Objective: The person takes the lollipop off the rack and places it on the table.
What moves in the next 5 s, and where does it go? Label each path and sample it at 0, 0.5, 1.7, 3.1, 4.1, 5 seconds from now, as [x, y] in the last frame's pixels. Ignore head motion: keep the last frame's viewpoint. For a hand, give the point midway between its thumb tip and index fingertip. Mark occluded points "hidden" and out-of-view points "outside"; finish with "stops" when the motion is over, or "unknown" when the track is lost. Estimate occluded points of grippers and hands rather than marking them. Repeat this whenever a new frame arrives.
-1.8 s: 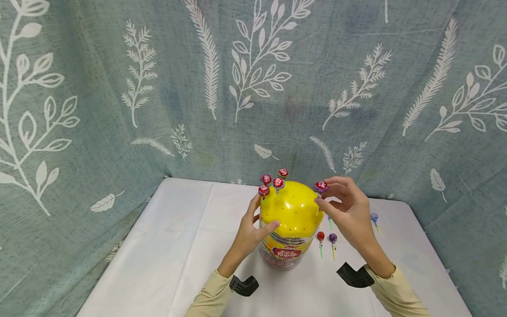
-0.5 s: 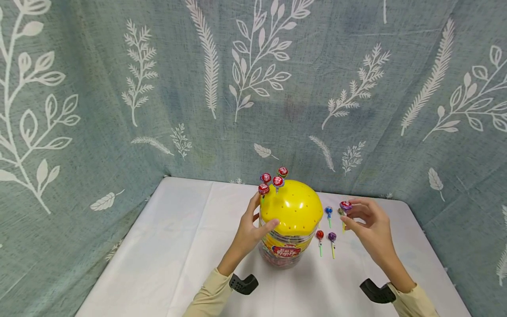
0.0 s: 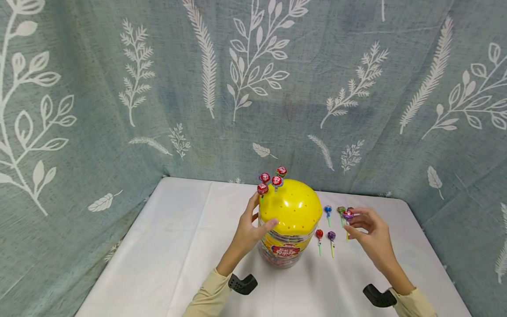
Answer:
purple lollipop: [349, 217] [347, 225] [346, 238] stops
right hand: [336, 218] [336, 225] [336, 237] [340, 230] [325, 201] [302, 178]

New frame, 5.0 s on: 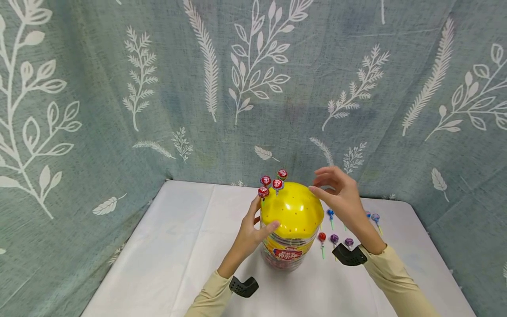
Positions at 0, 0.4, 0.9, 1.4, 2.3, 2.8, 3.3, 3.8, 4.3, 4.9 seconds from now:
green lollipop: [282, 176] [282, 176] [282, 176] [293, 169] [322, 179] [334, 187] [344, 198] [354, 211] [362, 224] [365, 234]
right hand: [303, 181] [286, 175] [273, 175] [282, 170] [311, 179] [323, 188] [333, 198] [342, 210] [348, 221] [352, 230]

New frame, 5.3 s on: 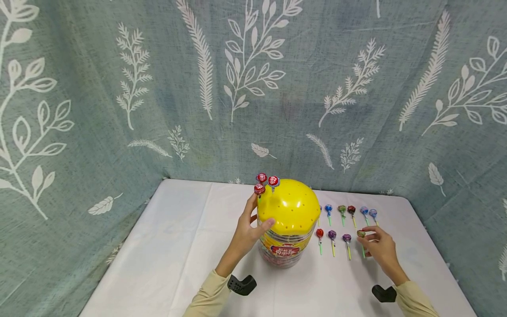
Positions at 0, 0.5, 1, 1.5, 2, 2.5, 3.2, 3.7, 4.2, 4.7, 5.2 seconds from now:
light blue lollipop: [273, 183] [273, 183] [273, 183] [273, 183] [273, 183] [273, 183] [274, 183] [274, 181] [287, 176] [303, 177] [321, 179]
right hand: [349, 233] [348, 237] [350, 231] [340, 205] [320, 185] [294, 180] [266, 183] [266, 181] [277, 177] [294, 178] [312, 181]

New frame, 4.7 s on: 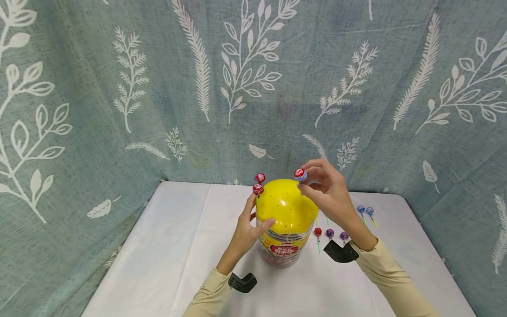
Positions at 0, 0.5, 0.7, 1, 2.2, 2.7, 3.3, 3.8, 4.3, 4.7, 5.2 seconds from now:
light blue lollipop: [300, 176] [318, 178] [328, 181] [336, 186] [361, 209] [367, 216] [371, 224] [371, 231] [367, 233] stops
right hand: [292, 177] [309, 180] [318, 183] [325, 187] [351, 208] [356, 215] [360, 222] [362, 229] [360, 233] [363, 235] [359, 222]

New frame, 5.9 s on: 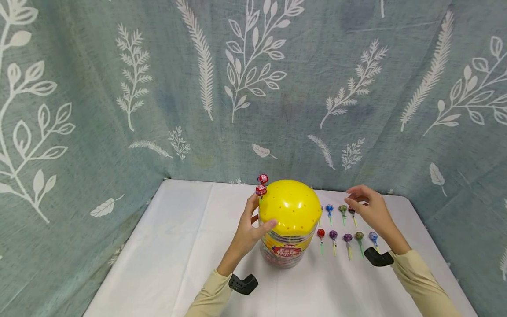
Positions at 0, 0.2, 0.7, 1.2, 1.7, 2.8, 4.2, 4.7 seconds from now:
magenta lollipop: [263, 180] [263, 180] [263, 180] [263, 180] [263, 180] [280, 165] [332, 183] [351, 191]
right hand: [336, 196] [325, 187] [297, 178] [273, 176] [255, 179] [270, 167] [320, 185] [339, 192]

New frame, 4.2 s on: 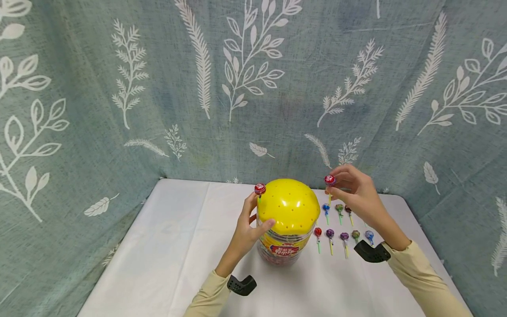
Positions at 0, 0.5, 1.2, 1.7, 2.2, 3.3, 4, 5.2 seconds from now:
magenta lollipop: [330, 181] [348, 189] [369, 203] [378, 213] [380, 220] [380, 235] [381, 237] hidden
right hand: [318, 183] [337, 189] [359, 202] [366, 212] [370, 218] [372, 236] [374, 237] [355, 213]

